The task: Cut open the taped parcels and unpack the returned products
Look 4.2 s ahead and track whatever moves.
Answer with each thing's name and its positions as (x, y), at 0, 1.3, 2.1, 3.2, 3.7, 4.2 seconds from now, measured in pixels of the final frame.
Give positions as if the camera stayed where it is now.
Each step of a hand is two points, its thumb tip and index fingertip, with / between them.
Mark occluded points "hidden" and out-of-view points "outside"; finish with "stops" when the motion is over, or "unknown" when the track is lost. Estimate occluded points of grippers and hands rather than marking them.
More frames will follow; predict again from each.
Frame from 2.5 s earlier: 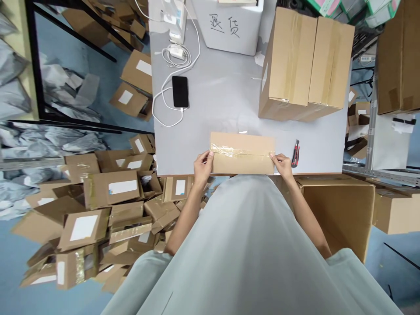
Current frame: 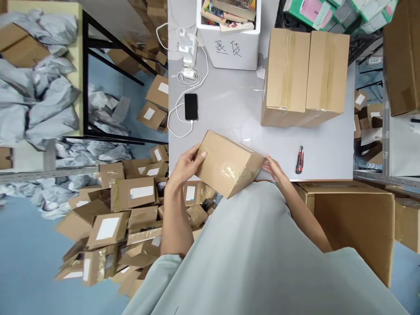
small taped cardboard parcel: (230, 164) (232, 156) (243, 156) (232, 155) (246, 160) (252, 161)
left hand: (207, 152)/(207, 142) (201, 152)/(201, 153) (236, 161)/(225, 145) (200, 154)/(208, 151) (224, 147)/(214, 138) (281, 93)/(270, 90)

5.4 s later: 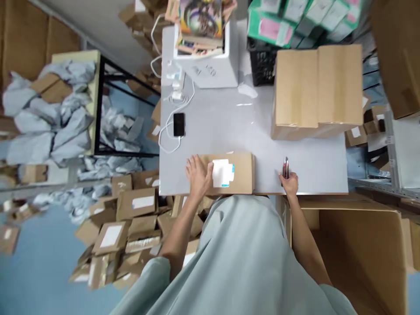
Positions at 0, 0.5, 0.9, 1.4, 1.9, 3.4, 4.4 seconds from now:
small taped cardboard parcel: (226, 173) (223, 174) (229, 170) (213, 170) (203, 177) (205, 176) (198, 179)
red and black utility knife: (285, 170) (271, 170) (244, 168) (232, 188) (208, 184) (172, 188) (260, 183)
left hand: (213, 164)/(196, 154) (199, 171)/(204, 167) unknown
right hand: (280, 173)/(289, 172) (272, 173)/(274, 177) (250, 163)/(256, 169) (241, 181)/(249, 179) (230, 169)/(236, 170) (199, 188)/(194, 178) (268, 182)/(277, 177)

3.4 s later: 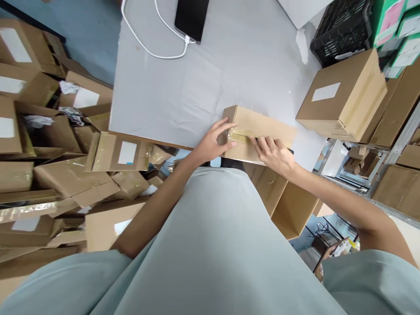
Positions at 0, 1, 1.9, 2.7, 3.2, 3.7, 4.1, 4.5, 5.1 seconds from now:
small taped cardboard parcel: (258, 136) (245, 136) (274, 148) (282, 147) (281, 146) (280, 145) (279, 149) (278, 147) (284, 147)
red and black utility knife: (272, 145) (310, 161) (304, 157) (272, 160) (267, 157) (262, 149) (261, 161) (252, 159) (311, 174)
left hand: (237, 144)/(237, 125) (217, 135)/(210, 116) unknown
right hand: (264, 150)/(250, 135) (306, 161)/(307, 158) (300, 155)/(296, 158) (271, 167)/(274, 152) (267, 165)/(268, 149) (264, 164)/(265, 145) (265, 183)/(262, 161) (259, 181)/(254, 162) (310, 179)/(312, 170)

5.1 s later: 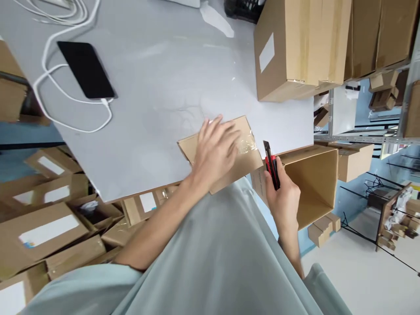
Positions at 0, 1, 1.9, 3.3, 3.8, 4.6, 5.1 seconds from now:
small taped cardboard parcel: (221, 154) (216, 150) (222, 156) (226, 158) (227, 159) (230, 162) (197, 171)
red and black utility knife: (272, 165) (253, 143) (262, 166) (262, 170) (266, 170) (269, 182) (255, 153)
left hand: (232, 143)/(240, 135) (240, 142)/(246, 137) (243, 146)/(251, 143) (247, 151)/(253, 145) (250, 153)/(255, 148) (254, 155)/(258, 151) (177, 171)/(177, 151)
right hand: (268, 174)/(274, 158) (259, 159)/(258, 140) (265, 178)/(266, 160) (266, 179)/(264, 162) (267, 179)/(268, 164) (268, 190)/(271, 173) (247, 152)/(247, 158)

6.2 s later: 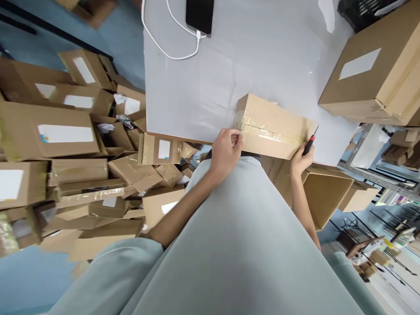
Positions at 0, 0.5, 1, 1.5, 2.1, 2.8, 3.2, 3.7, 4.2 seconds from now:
small taped cardboard parcel: (272, 128) (270, 126) (250, 114) (256, 119) (276, 93) (272, 110) (270, 110) (280, 87) (282, 135)
red and black utility knife: (309, 144) (309, 143) (331, 127) (312, 110) (322, 139) (285, 161) (293, 159) (293, 149) (320, 144)
left hand: (240, 140)/(241, 135) (240, 133)/(238, 136) (228, 121)/(232, 124) (231, 119)/(233, 123) (265, 142)/(264, 146) (258, 159)/(258, 159) (258, 157)/(258, 157) (272, 139)/(269, 141) (255, 130)/(244, 131)
right hand: (306, 145)/(305, 142) (304, 144)/(306, 141) (320, 130)/(324, 127) (306, 111)/(307, 113) (317, 140)/(311, 135) (299, 165)/(287, 155) (310, 167)/(297, 158) (289, 140)/(284, 144) (311, 146)/(305, 153)

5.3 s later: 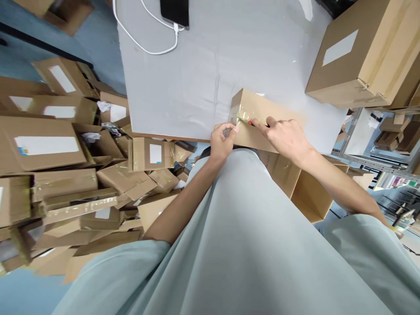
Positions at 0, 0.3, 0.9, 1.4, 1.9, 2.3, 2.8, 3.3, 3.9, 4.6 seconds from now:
small taped cardboard parcel: (266, 123) (267, 122) (266, 123) (269, 125) (265, 127) (250, 124) (277, 125) (309, 119) (314, 120) (313, 120)
red and black utility knife: (255, 123) (256, 123) (256, 124) (261, 127) (310, 146) (312, 138) (319, 124) (339, 111) (329, 130) (303, 121)
left hand: (236, 128)/(236, 130) (236, 128)/(235, 130) (237, 128)/(234, 130) (238, 127)/(234, 131) (238, 125)/(230, 128) (223, 114)/(212, 121) (240, 113)/(231, 115) unknown
right hand: (265, 135)/(251, 118) (270, 133)/(254, 119) (273, 133)/(256, 120) (280, 132)/(263, 124) (320, 153)/(307, 143) (306, 139)/(306, 145) (316, 121)/(308, 125) (333, 115)/(330, 126) (331, 136)/(330, 121) (304, 137)/(303, 121)

